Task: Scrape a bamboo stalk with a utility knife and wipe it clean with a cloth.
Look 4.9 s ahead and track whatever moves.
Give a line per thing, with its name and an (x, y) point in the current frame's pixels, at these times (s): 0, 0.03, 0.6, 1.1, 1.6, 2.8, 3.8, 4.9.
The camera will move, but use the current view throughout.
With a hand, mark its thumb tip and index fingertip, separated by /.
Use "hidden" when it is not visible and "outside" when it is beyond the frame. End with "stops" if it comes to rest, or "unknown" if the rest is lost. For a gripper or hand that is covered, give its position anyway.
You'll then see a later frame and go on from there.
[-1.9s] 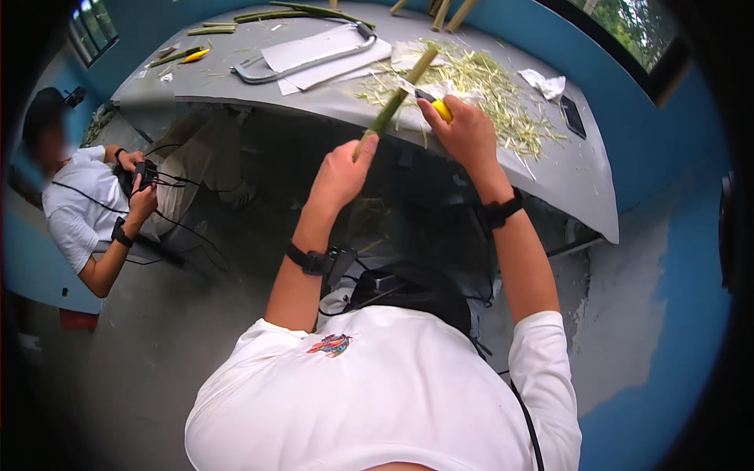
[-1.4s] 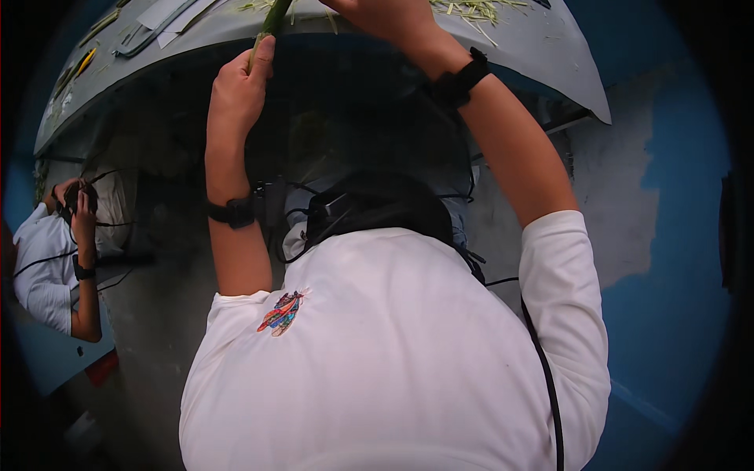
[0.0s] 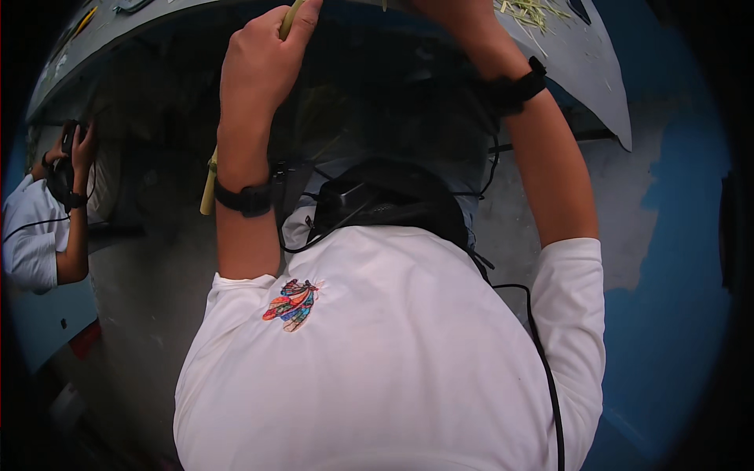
long green bamboo stalk: (286, 24) (279, 23) (262, 39) (271, 18) outside (263, 53) (270, 35) (300, 11)
left hand: (322, 2)/(292, 40) (310, 3)/(283, 41) (281, 20)/(264, 62) (291, 2)/(266, 37) outside/(285, 34) (272, 36)/(262, 84) (275, 23)/(269, 72) outside/(303, 44)

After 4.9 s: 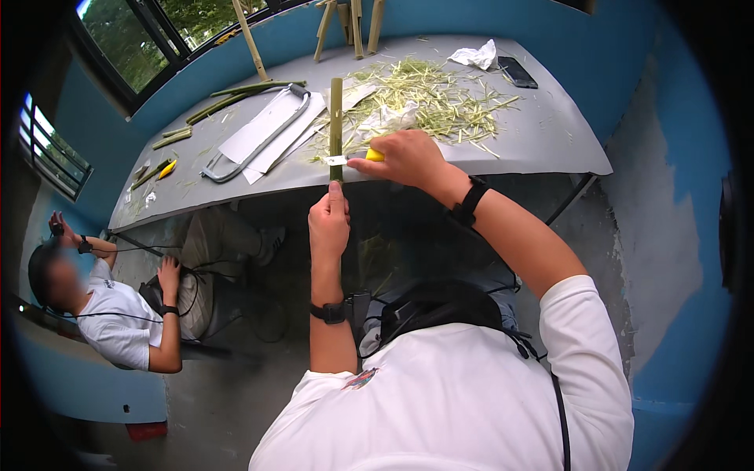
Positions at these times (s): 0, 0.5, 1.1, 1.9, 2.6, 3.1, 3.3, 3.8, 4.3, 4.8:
long green bamboo stalk: (336, 192) (324, 244) (336, 187) (330, 205) (329, 223) (337, 180) (336, 199) (329, 181) (339, 202) (327, 195)
yellow utility knife: (375, 154) (388, 128) (380, 155) (377, 152) (379, 142) (377, 155) (377, 141) (377, 152) (380, 137) (378, 150)
left hand: (332, 182)/(344, 212) (320, 242)/(331, 270) (328, 182)/(343, 205) (321, 200)/(337, 226) (319, 217)/(339, 244) (334, 174)/(341, 201) (335, 194)/(341, 218) (326, 174)/(333, 202) (341, 198)/(341, 219) (331, 196)/(338, 205)
right hand: (352, 168)/(387, 161) (366, 134)/(399, 139) (359, 165)/(395, 159) (355, 162)/(391, 157) (357, 150)/(392, 150) (356, 167)/(390, 160) (355, 149)/(391, 150) (354, 163)/(388, 159) (357, 144)/(394, 147) (356, 161)/(391, 157)

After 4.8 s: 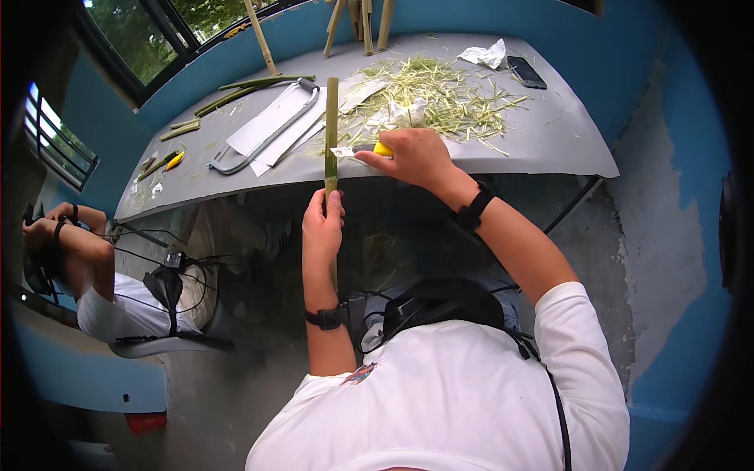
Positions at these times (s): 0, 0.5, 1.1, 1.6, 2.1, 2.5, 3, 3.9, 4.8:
long green bamboo stalk: (330, 192) (340, 182) (330, 198) (330, 190) (323, 204) (333, 190) (315, 225) (308, 197) (304, 197)
yellow utility knife: (382, 148) (379, 152) (380, 146) (373, 149) (375, 148) (374, 156) (384, 130) (343, 157) (343, 159)
left hand: (335, 193)/(341, 202) (350, 177)/(345, 193) (337, 197)/(333, 212) (340, 183)/(334, 191) (331, 199)/(326, 208) (343, 180)/(337, 188) (323, 226)/(319, 236) (313, 184)/(311, 205) (313, 183)/(310, 201)
right hand: (359, 159)/(395, 156) (357, 166)/(392, 159) (357, 155)/(389, 153) (352, 160)/(388, 157) (352, 158)/(389, 156) (352, 169)/(388, 161) (361, 137)/(398, 140) (322, 173)/(363, 161) (320, 172)/(359, 165)

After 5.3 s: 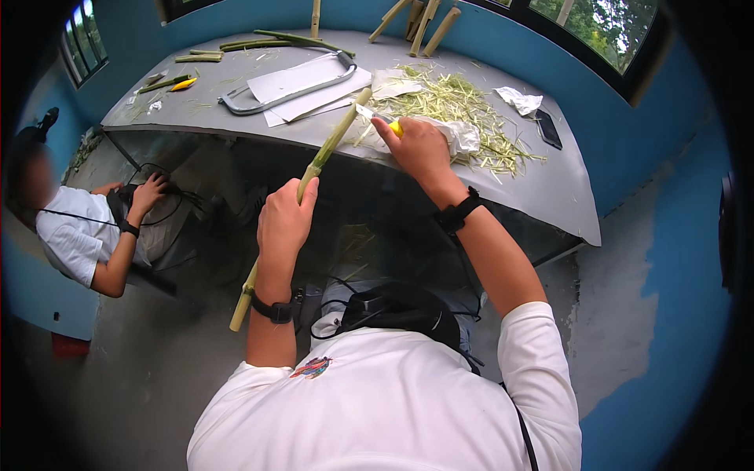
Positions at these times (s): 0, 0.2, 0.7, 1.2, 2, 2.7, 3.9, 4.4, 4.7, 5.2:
long green bamboo stalk: (300, 194) (318, 173) (332, 166) (323, 170) (311, 196) (323, 180) (327, 158) (336, 158) (318, 192) (326, 165)
yellow utility knife: (395, 127) (387, 138) (381, 142) (387, 140) (390, 134) (391, 130) (387, 139) (382, 137) (393, 130) (381, 138)
left hand: (316, 183)/(300, 204) (331, 163)/(315, 184) (346, 152)/(334, 174) (331, 162)/(320, 187) (320, 190)/(311, 215) (324, 176)/(320, 197) (328, 156)/(326, 168) (344, 150)/(336, 161) (325, 178)/(319, 189) (330, 162)/(323, 171)
right hand: (374, 124)/(403, 141) (364, 139)/(395, 150) (361, 146)/(396, 152) (367, 139)/(399, 149) (374, 132)/(403, 145) (370, 133)/(403, 145) (364, 135)/(397, 147) (359, 138)/(395, 146) (376, 121)/(405, 138) (366, 135)/(397, 147)

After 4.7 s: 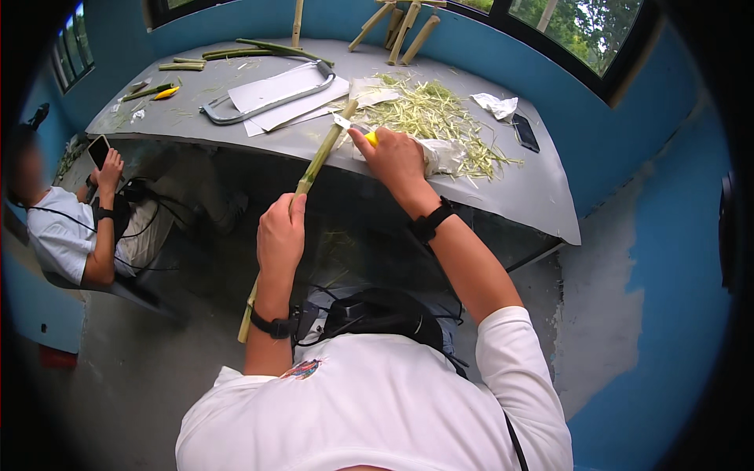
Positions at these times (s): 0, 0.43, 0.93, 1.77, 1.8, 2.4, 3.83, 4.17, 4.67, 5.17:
long green bamboo stalk: (296, 203) (304, 176) (273, 179) (327, 121) (328, 121) (345, 127) (298, 157) (287, 175) (286, 181) (278, 197)
yellow utility knife: (371, 138) (360, 145) (381, 118) (398, 140) stops
crumpled white tissue: (442, 155) (442, 155) (442, 155) (460, 154) (460, 154) (474, 153) (362, 197) (334, 212) (342, 221) (342, 232)
left hand: (302, 189)/(298, 199) (306, 173)/(301, 182) (275, 185)/(279, 191) (327, 131)/(322, 122) (330, 129)/(325, 119) (355, 126)/(351, 116) (333, 125)/(328, 121) (340, 117)/(338, 118) (343, 116)/(340, 123) (327, 118)/(325, 125)
right hand: (351, 132)/(381, 147) (341, 147)/(373, 157) (375, 119)/(392, 131) (451, 129)/(452, 118) (458, 132)/(461, 119) (478, 155)/(487, 146) (365, 196)/(363, 186) (344, 218)/(338, 203) (353, 227)/(346, 214) (340, 233)/(336, 207)

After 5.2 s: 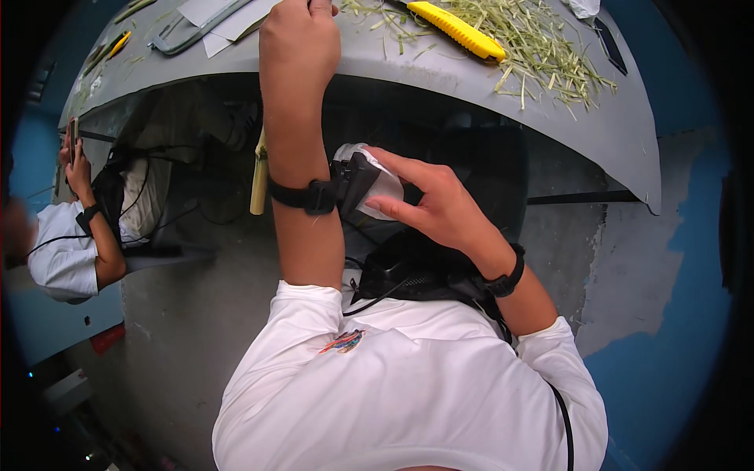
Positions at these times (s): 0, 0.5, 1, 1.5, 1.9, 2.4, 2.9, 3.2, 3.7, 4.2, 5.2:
long green bamboo stalk: (262, 147) (256, 148) (257, 155) (255, 163) (254, 170) (254, 173) (254, 175) (253, 178) (251, 182) (251, 197) (257, 207)
crumpled white tissue: (375, 177) (377, 142) (381, 165) (385, 184) (382, 186) (382, 196) (383, 199) (386, 197) (384, 206) (372, 207) (418, 188)
right hand: (376, 201)/(364, 155) (410, 176)/(383, 136) (379, 151)/(367, 149) (378, 166)/(355, 158) (378, 171)/(349, 162) (371, 181)/(343, 170) (378, 186)/(347, 170) (369, 183)/(342, 172) (376, 194)/(345, 176) (362, 192)/(345, 179) (433, 186)/(418, 167)

